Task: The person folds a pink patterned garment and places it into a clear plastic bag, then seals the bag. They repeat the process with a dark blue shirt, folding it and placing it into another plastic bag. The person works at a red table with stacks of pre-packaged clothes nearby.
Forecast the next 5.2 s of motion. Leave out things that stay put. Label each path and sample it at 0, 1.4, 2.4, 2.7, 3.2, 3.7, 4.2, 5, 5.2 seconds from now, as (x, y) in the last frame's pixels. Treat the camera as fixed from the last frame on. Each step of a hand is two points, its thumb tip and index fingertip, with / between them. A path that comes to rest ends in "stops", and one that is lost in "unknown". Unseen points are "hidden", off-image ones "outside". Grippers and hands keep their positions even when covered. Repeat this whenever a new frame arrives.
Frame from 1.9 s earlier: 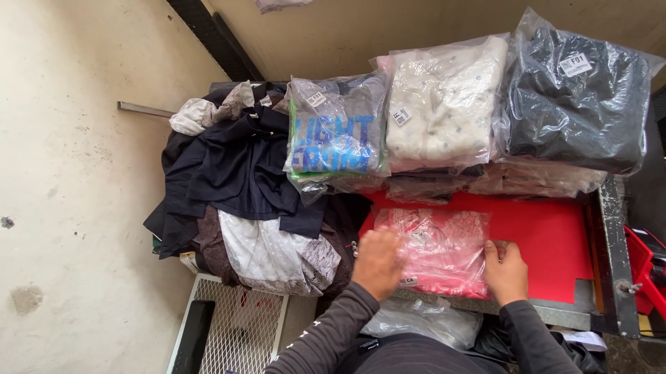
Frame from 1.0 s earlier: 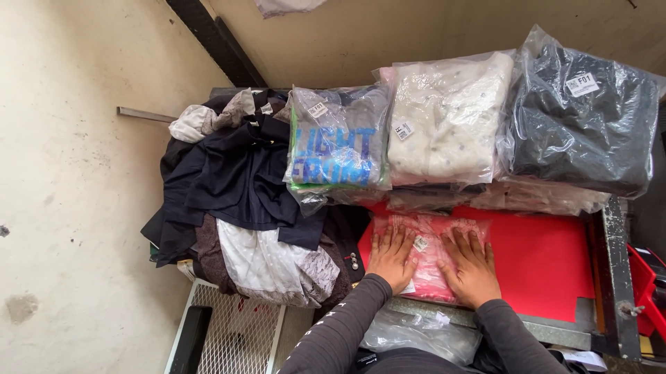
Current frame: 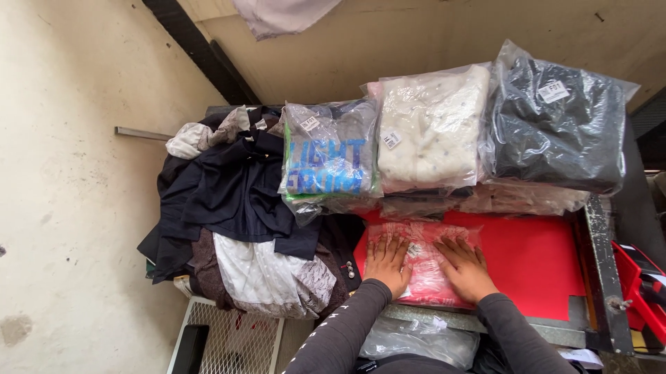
pink patterned garment in clear bag: (426, 263) (396, 283) (339, 138) stops
dark blue shirt with gold buttons: (234, 193) (234, 193) (263, 219) (276, 240) (356, 264) (432, 284) (430, 280) (418, 273) (424, 278)
left hand: (409, 266)/(407, 240) (379, 322)/(383, 303) (305, 254)/(307, 247) (328, 281)/(328, 268) (315, 256)/(313, 246) (393, 276)/(393, 258) (356, 234)/(359, 227) (381, 296)/(382, 285) (415, 269)/(415, 259)
right hand: (439, 262)/(438, 241) (416, 319)/(419, 300) (364, 256)/(360, 254) (337, 258)/(342, 237) (495, 307)/(491, 303) (482, 356)/(462, 338) (502, 274)/(513, 261) (459, 302)/(464, 295) (437, 263)/(446, 253)

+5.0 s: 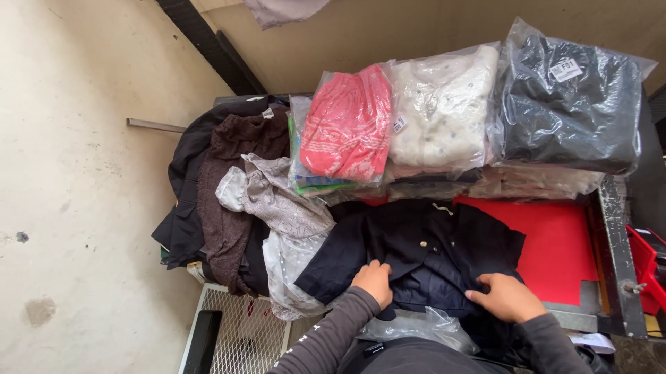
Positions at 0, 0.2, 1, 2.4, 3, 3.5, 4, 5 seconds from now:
dark blue shirt with gold buttons: (427, 260) (432, 265) (428, 261) (427, 260) (425, 257) (433, 266) (409, 272) (446, 297)
left hand: (390, 282)/(391, 272) (424, 255)/(423, 246) (422, 263)/(426, 241) (420, 263)/(426, 242) (419, 264)/(424, 238) (410, 232)/(408, 232) (394, 252)/(396, 245) (445, 344)/(472, 320)
right hand: (468, 288)/(474, 281) (446, 249)/(456, 239) (439, 238)/(443, 230) (437, 250)/(435, 245) (435, 250)/(432, 243) (480, 252)/(487, 239) (465, 316)/(469, 314) (455, 264)/(447, 261)

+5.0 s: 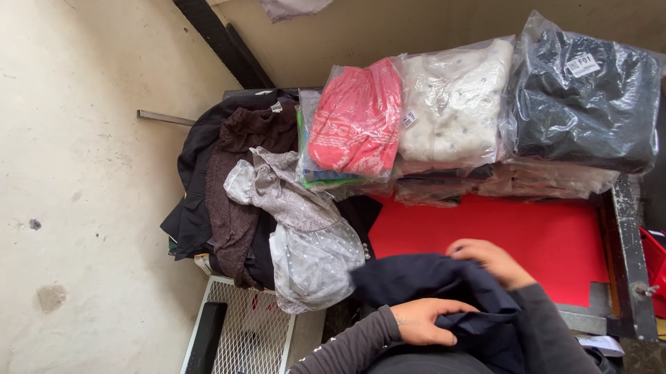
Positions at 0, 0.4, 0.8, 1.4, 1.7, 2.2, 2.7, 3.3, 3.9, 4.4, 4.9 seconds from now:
dark blue shirt with gold buttons: (453, 291) (481, 282) (425, 274) (438, 264) (439, 263) (450, 255) (445, 256) (443, 253) (447, 258) (441, 253) (435, 246)
left hand: (450, 338)/(478, 315) (424, 304)/(439, 286) (352, 283)/(351, 271) (384, 222)/(383, 219) (391, 227)/(378, 212) (426, 310)/(428, 289) (403, 289)/(398, 290) (404, 280)/(392, 280) (393, 292)/(385, 292) (393, 269)/(388, 262) (394, 294)/(387, 257)
right hand: (461, 259)/(453, 256) (515, 227)/(507, 224) (439, 232)/(430, 220) (483, 231)/(494, 230) (483, 238)/(514, 235) (500, 262)/(518, 252) (484, 294)/(500, 290) (503, 314)/(510, 309) (523, 343)/(518, 339) (496, 263)/(506, 252) (457, 217)/(455, 208)

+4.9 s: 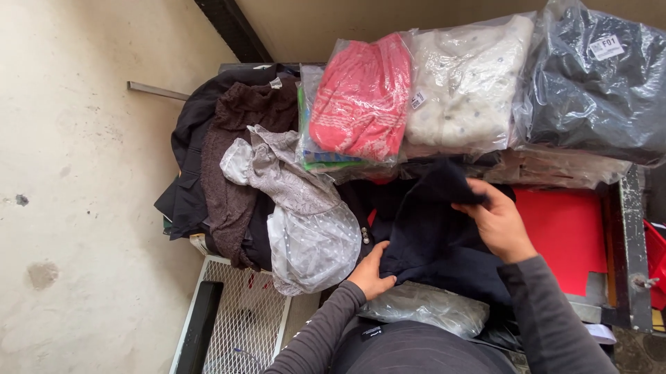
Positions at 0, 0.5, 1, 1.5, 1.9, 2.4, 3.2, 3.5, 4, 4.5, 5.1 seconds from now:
dark blue shirt with gold buttons: (439, 234) (445, 240) (441, 233) (445, 234) (445, 236) (446, 245) (455, 256) (452, 261) (459, 253) stops
left hand: (395, 280)/(388, 243) (388, 259)/(385, 244) (393, 253)/(385, 239) (386, 254)/(392, 246) (395, 281)/(403, 254) (391, 223)/(393, 201) (419, 243)/(423, 239) (410, 223)/(408, 217) (397, 246)/(417, 237) (417, 249)/(413, 248) (435, 257)/(434, 251)
right hand: (464, 205)/(462, 196) (495, 269)/(511, 257) (462, 259)/(462, 239) (492, 282)/(482, 271) (492, 297)/(483, 282) (493, 215)/(484, 204) (502, 225)/(492, 215) (505, 244)/(494, 232) (447, 302)/(442, 289) (430, 324)/(432, 278) (427, 272)/(439, 263)

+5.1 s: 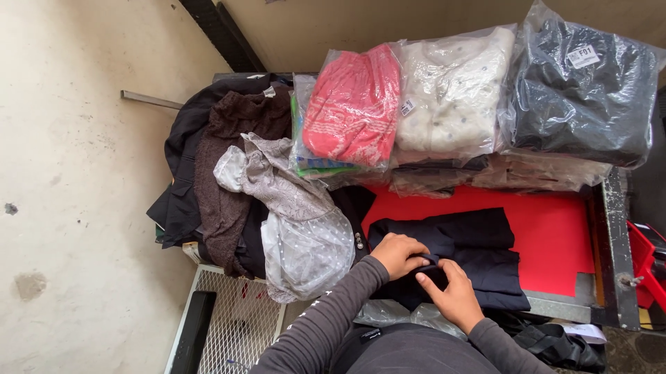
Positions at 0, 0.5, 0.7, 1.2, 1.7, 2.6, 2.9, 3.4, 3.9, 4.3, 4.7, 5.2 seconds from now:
dark blue shirt with gold buttons: (453, 257) (443, 259) (445, 261) (440, 258) (443, 258) (439, 252) (438, 248) (443, 257) (440, 256) (451, 244) (450, 241) (445, 241)
left hand: (427, 262)/(427, 256) (413, 244)/(408, 245) (411, 244)/(396, 245) (407, 231)/(403, 213) (423, 253)/(419, 233) (405, 223)/(411, 219) (419, 221)/(407, 208) (400, 219)/(402, 230) (405, 242)/(393, 232) (409, 215)/(412, 203) (403, 231)/(400, 223) (422, 260)/(419, 235)
right hand: (420, 276)/(431, 268) (465, 266)/(460, 264) (476, 255)/(484, 267) (483, 231)/(503, 227) (479, 243)/(503, 232) (429, 290)/(436, 275) (418, 308)/(425, 269) (489, 238)/(480, 242) (468, 261)/(476, 270) (482, 256)/(498, 267) (482, 246)/(504, 248) (451, 263)/(463, 238)

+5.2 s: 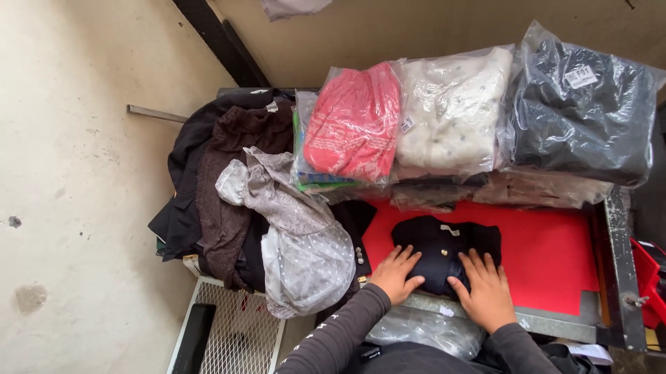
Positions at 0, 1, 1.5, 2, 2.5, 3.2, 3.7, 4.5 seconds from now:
dark blue shirt with gold buttons: (445, 251) (484, 239) (494, 245) stops
clear plastic bag with label: hidden (435, 330) (428, 307) (444, 250) (435, 253) (451, 268) (434, 264) (417, 254)
left hand: (422, 271)/(420, 245) (417, 321)/(416, 321) (404, 307)/(403, 279) (376, 252)/(392, 236) (403, 247)/(375, 215) (403, 243)/(401, 248) (392, 253)/(388, 238) (386, 258)/(371, 236)
right hand: (452, 274)/(463, 249) (481, 279)/(488, 260) (472, 268)/(469, 272) (518, 255)/(538, 230) (485, 230)/(494, 231) (507, 266)/(495, 268) (466, 233)/(489, 217) (512, 229)/(550, 239)

